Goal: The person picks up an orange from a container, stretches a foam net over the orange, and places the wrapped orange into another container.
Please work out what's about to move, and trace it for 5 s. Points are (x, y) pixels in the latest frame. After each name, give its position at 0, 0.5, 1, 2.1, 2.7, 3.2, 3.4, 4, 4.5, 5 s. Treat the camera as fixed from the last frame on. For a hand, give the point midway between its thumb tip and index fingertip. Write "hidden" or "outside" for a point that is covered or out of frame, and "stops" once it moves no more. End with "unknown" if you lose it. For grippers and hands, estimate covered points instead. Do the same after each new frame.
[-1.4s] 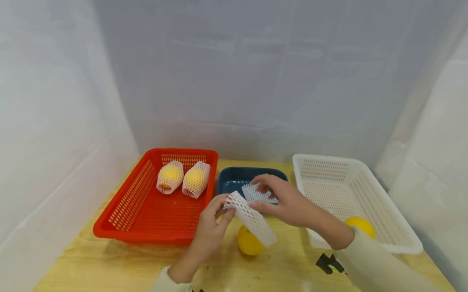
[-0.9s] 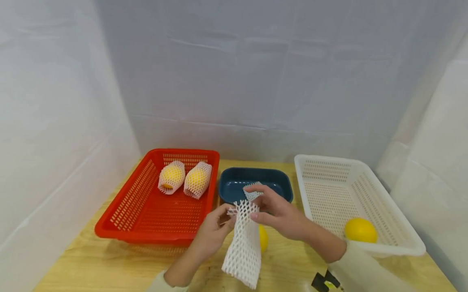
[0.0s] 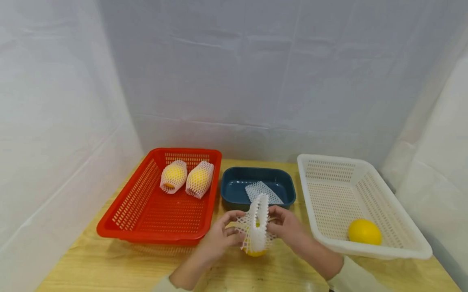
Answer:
orange: (255, 242) (255, 242) (256, 239) (254, 232) (255, 221) (262, 222) (262, 221) (264, 224) (262, 224) (262, 220)
white foam net: (257, 225) (255, 233) (255, 238) (255, 227) (259, 218) (262, 219) (262, 220) (263, 224) (261, 224) (261, 221)
left hand: (240, 221) (238, 227) (238, 232) (239, 217) (239, 207) stops
right hand: (257, 218) (261, 227) (262, 230) (258, 218) (261, 209) (263, 208) (263, 210) (265, 207) (259, 212) (264, 206)

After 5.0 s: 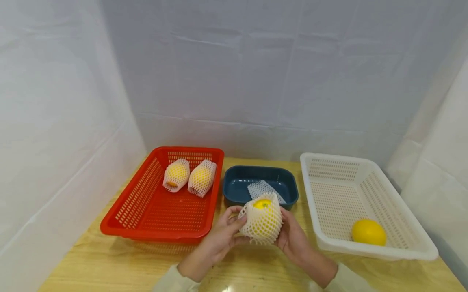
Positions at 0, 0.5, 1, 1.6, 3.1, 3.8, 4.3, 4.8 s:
orange: (263, 220) (264, 219) (257, 221) (256, 223) (261, 222) (259, 219) (248, 208) (188, 182)
white foam net: (263, 220) (265, 222) (257, 224) (256, 225) (261, 224) (259, 220) (247, 210) (188, 181)
left hand: (240, 210) (243, 204) (242, 209) (241, 211) (245, 213) (245, 211) (235, 199) (179, 176)
right hand: (266, 205) (267, 212) (261, 212) (257, 214) (263, 214) (257, 211) (249, 202) (222, 196)

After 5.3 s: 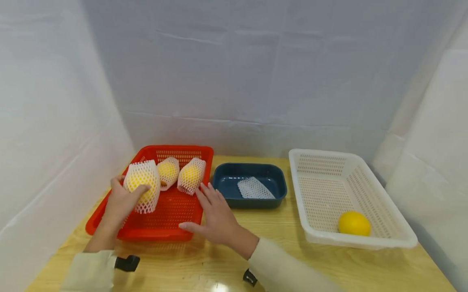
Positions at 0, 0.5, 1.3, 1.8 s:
orange: (143, 186) (144, 202) (148, 203) hidden
white foam net: (143, 187) (146, 204) (149, 204) (160, 197)
left hand: (135, 179) (140, 195) (144, 195) (164, 174)

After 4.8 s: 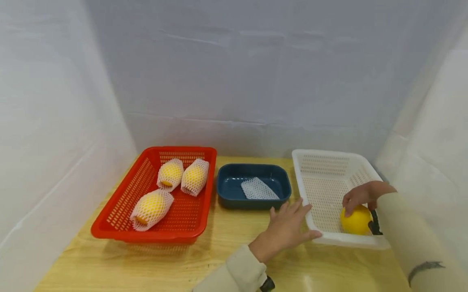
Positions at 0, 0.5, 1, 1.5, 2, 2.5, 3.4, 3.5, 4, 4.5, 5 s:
orange: (356, 221) (339, 192) (290, 203) (267, 209) (258, 207) (254, 221) (253, 228) stops
left hand: (308, 216) (305, 213) (268, 189) (256, 198) (247, 199) (246, 213) (245, 218) (245, 219) stops
right hand: (336, 210) (320, 188) (279, 201) (259, 203) (255, 201) (250, 215) (248, 220) (248, 221) (248, 221) (247, 201) (244, 179)

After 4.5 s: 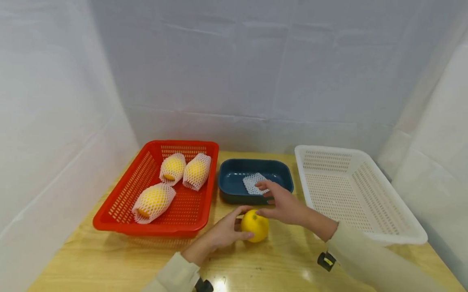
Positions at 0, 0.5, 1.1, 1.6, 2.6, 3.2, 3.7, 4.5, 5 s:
white foam net: (257, 184) (257, 184) (259, 184) (258, 184) (261, 175) (265, 179) (255, 199) (261, 206) (248, 215)
left hand: (248, 217) (248, 218) (247, 219) (248, 220) (248, 217) (241, 200) (233, 182) (231, 187) (235, 191)
right hand: (249, 197) (246, 175) (257, 175) (261, 184) (258, 166) (266, 170) (259, 192) (262, 182) (249, 188)

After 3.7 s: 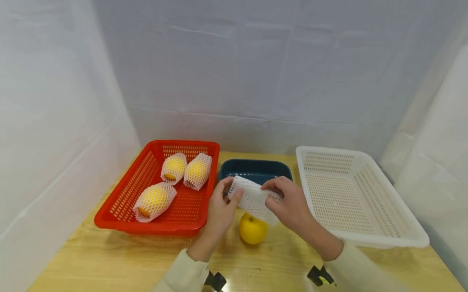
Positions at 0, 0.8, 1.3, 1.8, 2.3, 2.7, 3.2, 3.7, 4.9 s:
orange: (253, 228) (253, 228) (253, 228) (253, 228) (253, 228) (253, 228) (253, 226) (254, 223) (259, 208)
white foam net: (254, 200) (260, 206) (248, 216) (242, 211) (255, 214) (254, 221) (253, 223) (256, 220) (260, 203)
left hand: (233, 182) (232, 187) (235, 192) (235, 193) (238, 212) (236, 219) (234, 218) (239, 211) (239, 198)
right hand: (259, 192) (262, 183) (249, 189) (252, 203) (257, 211) (258, 215) (260, 215) (259, 211) (263, 197)

